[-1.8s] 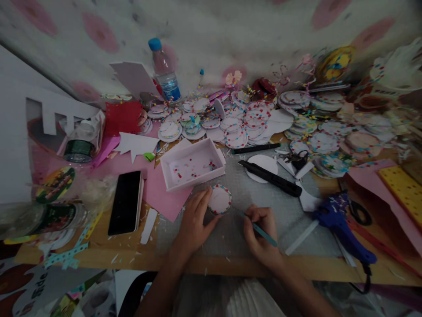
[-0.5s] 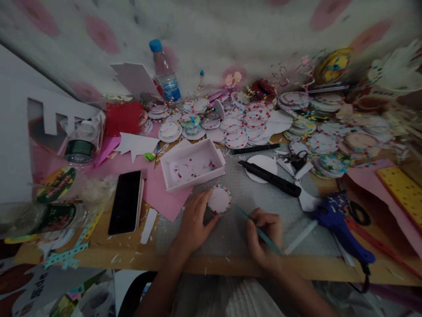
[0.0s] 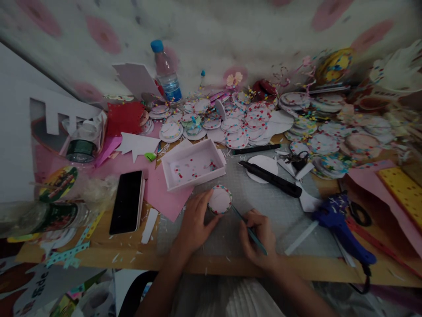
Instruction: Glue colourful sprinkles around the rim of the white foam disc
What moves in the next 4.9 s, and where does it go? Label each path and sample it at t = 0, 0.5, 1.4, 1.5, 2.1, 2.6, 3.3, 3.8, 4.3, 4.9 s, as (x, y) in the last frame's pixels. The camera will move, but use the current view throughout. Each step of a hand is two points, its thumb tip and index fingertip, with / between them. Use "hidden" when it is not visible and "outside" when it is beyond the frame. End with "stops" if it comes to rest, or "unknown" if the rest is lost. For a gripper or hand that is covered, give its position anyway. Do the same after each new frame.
teal tweezers: (251, 233) (249, 233) (248, 233) (248, 233) (248, 232) (246, 232) (254, 236) (314, 223) (266, 175) (213, 168)
pale pink sprinkle tray: (193, 165) (193, 165) (193, 165) (193, 165) (193, 165) (193, 165) (193, 165) (193, 165) (205, 171) (204, 172)
left hand: (219, 213)/(214, 191) (219, 213)/(214, 191) (219, 214)/(214, 191) (219, 214)/(214, 191) (219, 214)/(214, 191) (219, 214)/(214, 191) (220, 215)/(213, 191) (194, 207)/(192, 187) (186, 198)/(199, 189) (186, 198)/(200, 191)
right hand: (242, 223)/(246, 227) (240, 224)/(243, 227) (239, 223)/(243, 228) (239, 224)/(242, 227) (239, 223)/(243, 229) (238, 223)/(241, 228) (245, 226)/(250, 232) (288, 211)/(297, 209) (248, 161)/(244, 168) (199, 160)/(215, 168)

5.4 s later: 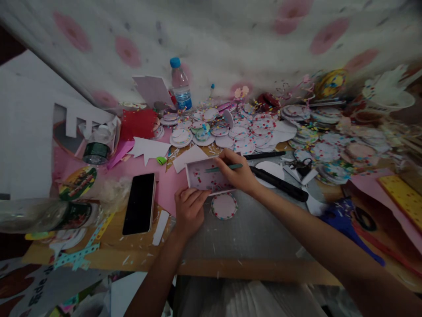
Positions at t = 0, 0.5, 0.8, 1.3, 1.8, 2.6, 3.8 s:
right hand: (215, 160)/(222, 166) (217, 159)/(220, 159) (219, 160)/(220, 157) (216, 160)/(219, 157) (212, 169)/(214, 167) (215, 170)/(218, 167) (212, 176)/(210, 174)

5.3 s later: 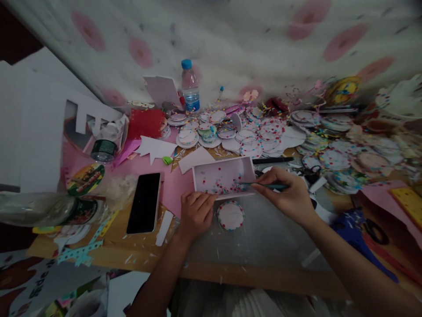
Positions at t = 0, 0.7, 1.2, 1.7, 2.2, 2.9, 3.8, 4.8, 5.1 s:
teal tweezers: (265, 186) (257, 174) (272, 184) (291, 213) (288, 213) (264, 198) (252, 198) (251, 197) (256, 191)
pale pink sprinkle tray: (224, 178) (224, 178) (228, 178) (228, 178) (228, 178) (224, 187) stops
left hand: (211, 203)/(219, 197) (223, 184)/(221, 173) (229, 185)/(229, 189) (234, 197)/(234, 200) (240, 201)/(241, 207) (224, 203)/(220, 201) (222, 205)/(222, 203) (224, 203)/(221, 204) (224, 202)/(221, 202)
right hand: (253, 185)/(262, 189) (248, 174)/(260, 175) (264, 183)/(278, 185) (278, 213)/(299, 217) (275, 212)/(294, 222) (258, 197)/(264, 203) (258, 198)/(255, 206) (257, 198)/(252, 202) (252, 191)/(256, 196)

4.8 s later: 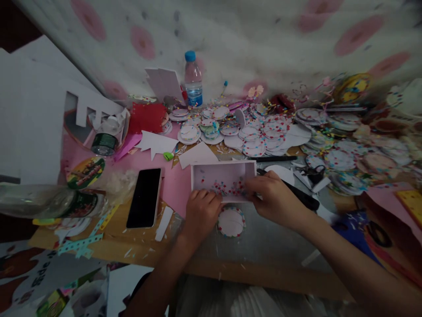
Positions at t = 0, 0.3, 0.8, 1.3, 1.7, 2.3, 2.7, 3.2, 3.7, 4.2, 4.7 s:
teal tweezers: (252, 195) (258, 189) (277, 191) (285, 226) (322, 223) (253, 184) (247, 183) (268, 184) (354, 229) (357, 244) (322, 222)
left hand: (224, 201)/(221, 201) (224, 200)/(221, 200) (236, 199)/(235, 184) (235, 220)/(236, 223) (216, 182)/(217, 186) (218, 178)/(220, 183) (218, 179)/(219, 184) (232, 182)/(234, 187) (214, 171)/(217, 171) (205, 179)/(210, 173) (200, 198)/(204, 197)
right hand: (258, 196)/(253, 200) (253, 189)/(257, 194) (266, 190)/(282, 195) (281, 225)/(297, 227) (312, 221)/(326, 224) (242, 183)/(258, 188) (236, 179)/(250, 187) (259, 182)/(274, 189) (332, 217)/(351, 229) (344, 237)/(365, 251) (309, 217)/(327, 225)

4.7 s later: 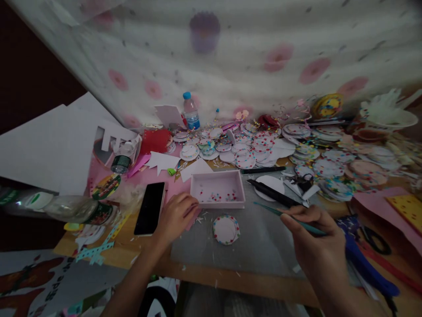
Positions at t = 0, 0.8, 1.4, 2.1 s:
teal tweezers: (292, 219) (244, 197) (283, 209) (215, 259)
left hand: (197, 205)/(200, 205) (193, 214)/(184, 216) (210, 171)/(217, 190) (210, 232)/(215, 249)
right hand: (281, 215)/(297, 222) (237, 195)/(249, 199) (272, 208)/(286, 215) (246, 233)/(234, 219)

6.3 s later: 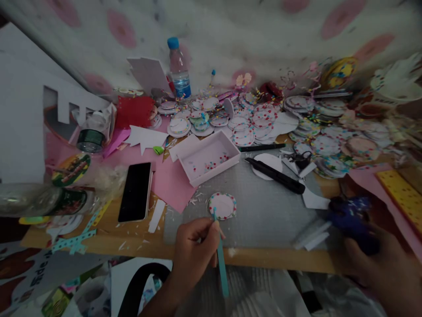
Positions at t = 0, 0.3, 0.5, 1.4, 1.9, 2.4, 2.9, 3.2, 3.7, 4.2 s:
teal tweezers: (220, 254) (229, 256) (245, 260) (263, 240) (263, 237) (263, 236) (264, 236) (263, 235) (270, 232) (283, 232)
left hand: (219, 221)/(223, 242) (225, 219)/(228, 243) (237, 227)/(229, 252) (216, 221)/(228, 195) (226, 217)/(237, 194) (229, 221)/(233, 198) stops

